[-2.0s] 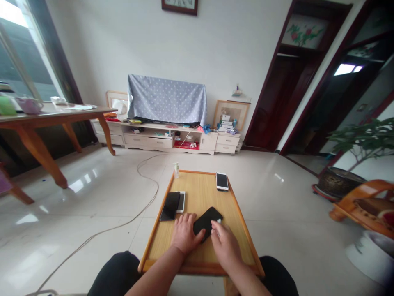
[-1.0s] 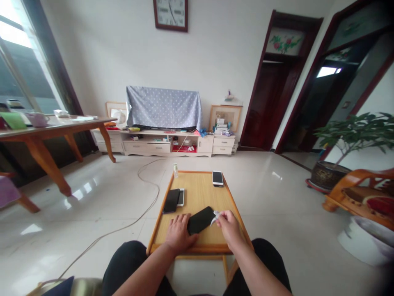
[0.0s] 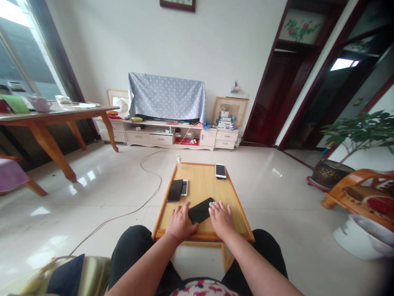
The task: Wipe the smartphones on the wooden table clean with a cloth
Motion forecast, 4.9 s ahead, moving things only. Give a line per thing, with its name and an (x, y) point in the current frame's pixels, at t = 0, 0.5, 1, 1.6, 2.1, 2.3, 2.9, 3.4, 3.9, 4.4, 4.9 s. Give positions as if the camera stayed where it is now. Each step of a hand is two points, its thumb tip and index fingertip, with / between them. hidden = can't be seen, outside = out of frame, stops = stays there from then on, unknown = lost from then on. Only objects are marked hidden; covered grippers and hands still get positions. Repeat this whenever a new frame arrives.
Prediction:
black smartphone: (201, 210) (203, 209) (203, 207) (202, 209) (204, 210) (205, 208) (204, 202) (208, 203) (215, 206) (212, 202) (214, 202)
small white cloth: (212, 205) (196, 210) (195, 210) (207, 210) (210, 212) (211, 205) (211, 195) (216, 191) (226, 187) (226, 188) (230, 183)
left hand: (195, 224)/(190, 203) (193, 223)/(189, 202) (193, 221)/(189, 202) (196, 224)/(191, 205) (197, 225)/(194, 216) (198, 220)/(194, 217) (197, 209)/(197, 208) (201, 212)/(200, 214) (208, 214)/(206, 217) (207, 210)/(206, 216) (207, 211)/(208, 214)
right hand: (210, 210)/(209, 205) (198, 214)/(195, 209) (191, 214)/(186, 209) (204, 220)/(201, 211) (215, 215)/(208, 214) (218, 212)/(209, 207) (217, 199)/(210, 193) (223, 197)/(216, 189) (234, 194)/(230, 188) (225, 192)/(224, 193) (228, 187)/(227, 188)

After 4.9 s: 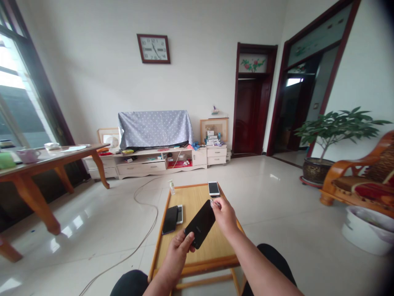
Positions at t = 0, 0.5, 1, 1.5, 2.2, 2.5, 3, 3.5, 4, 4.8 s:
black smartphone: (201, 223) (198, 221) (200, 237) (206, 232) (206, 226) (208, 236) (205, 236) (202, 236) (197, 235) (189, 240)
small white cloth: (213, 201) (213, 210) (205, 224) (212, 228) (210, 210) (203, 210) (215, 212) (213, 228) (207, 231) (199, 236)
left hand: (194, 234)/(197, 237) (190, 230)/(194, 229) (195, 234)/(193, 242) (193, 221)/(194, 226) (207, 238)/(208, 241) (208, 242)/(205, 245) (199, 242)/(197, 247) (201, 259)/(194, 232) (193, 254)/(190, 232) (189, 259)/(184, 239)
right hand: (212, 206)/(211, 207) (212, 211)/(212, 215) (206, 225)/(202, 222) (208, 219)/(208, 223) (209, 209)/(208, 198) (203, 214)/(200, 201) (212, 209)/(211, 203) (211, 220)/(211, 226) (209, 225)/(209, 228) (202, 226)/(201, 220)

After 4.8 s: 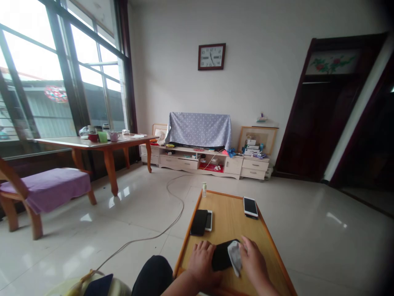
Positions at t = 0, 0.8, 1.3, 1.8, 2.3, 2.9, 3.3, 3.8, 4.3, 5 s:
small white cloth: (235, 256) (230, 249) (228, 256) (227, 255) (223, 255) (218, 255) (214, 255) (226, 250) (237, 245) (226, 257)
left hand: (223, 278)/(218, 251) (217, 273)/(214, 255) (218, 274)/(212, 254) (218, 276)/(212, 255) (216, 277)/(211, 257) (218, 276)/(211, 248) (217, 273)/(210, 243) (219, 276)/(210, 243) (220, 270)/(214, 243) (218, 265)/(215, 242)
right hand: (240, 246)/(239, 238) (225, 257)/(226, 250) (222, 266)/(224, 254) (219, 265)/(220, 253) (212, 274)/(211, 262) (214, 267)/(211, 257) (209, 266)/(204, 257) (231, 248)/(232, 240) (234, 258)/(232, 249) (223, 262)/(218, 253)

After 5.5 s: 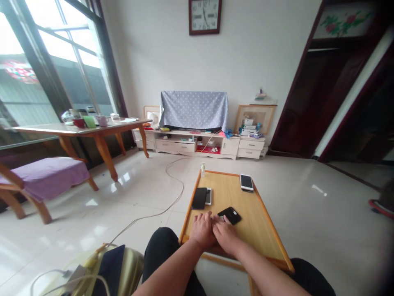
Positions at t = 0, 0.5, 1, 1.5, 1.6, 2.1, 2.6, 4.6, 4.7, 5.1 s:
small white cloth: (219, 220) (219, 220) (221, 226) (228, 224) (238, 216) (234, 219) (230, 222) (239, 221) (240, 220) (239, 216)
left hand: (218, 232)/(213, 215) (218, 236)/(213, 217) (220, 237)/(213, 218) (220, 233)/(215, 216) (220, 233)/(215, 215) (221, 230)/(216, 211) (222, 230)/(217, 215) (224, 238)/(216, 228) (224, 242)/(218, 226) (220, 231)/(218, 228)
right hand: (214, 226)/(208, 220) (220, 228)/(218, 220) (223, 235)/(219, 226) (225, 229)/(220, 222) (230, 223)/(226, 217) (224, 213)/(221, 209) (228, 230)/(224, 220) (241, 215)/(241, 217) (241, 214)/(241, 216) (243, 211)/(243, 212)

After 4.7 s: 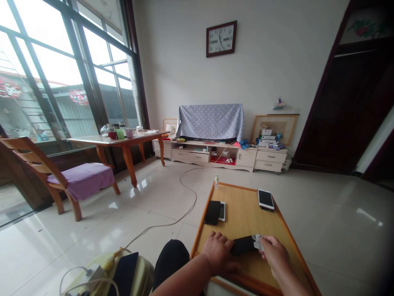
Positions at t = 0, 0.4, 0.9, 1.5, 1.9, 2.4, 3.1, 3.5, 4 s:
black smartphone: (244, 245) (241, 244) (243, 239) (243, 239) (242, 238) (250, 233) (258, 225) (254, 230) (257, 250)
small white cloth: (258, 243) (257, 238) (228, 247) (234, 241) (255, 229) (261, 213) (252, 219) (261, 229) (264, 228)
left hand: (239, 266)/(233, 246) (235, 252)/(232, 248) (230, 252)/(230, 248) (231, 248)/(230, 248) (234, 244)/(233, 247) (245, 239)/(246, 242) (252, 241)/(251, 249) (249, 239)/(248, 248) (251, 250)/(250, 262)
right hand: (259, 236)/(260, 238) (262, 232)/(261, 233) (229, 241)/(227, 241) (237, 236)/(234, 237) (258, 226)/(254, 226) (268, 220)/(263, 217) (256, 232)/(247, 221) (264, 232)/(259, 233) (269, 227)/(266, 220)

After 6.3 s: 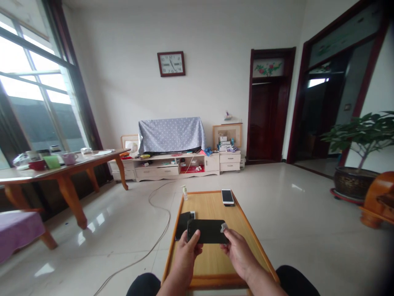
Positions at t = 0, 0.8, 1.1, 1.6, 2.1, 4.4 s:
black smartphone: (207, 231) (213, 236) (212, 238) (217, 238) (221, 238) (227, 192)
small white cloth: (224, 228) (227, 226) (215, 233) (209, 238) (240, 239) (226, 204)
right hand: (225, 229)/(221, 231) (230, 225)/(224, 225) (222, 241)/(215, 231) (217, 247)/(209, 234) (236, 225)/(235, 231) (227, 197)/(227, 201)

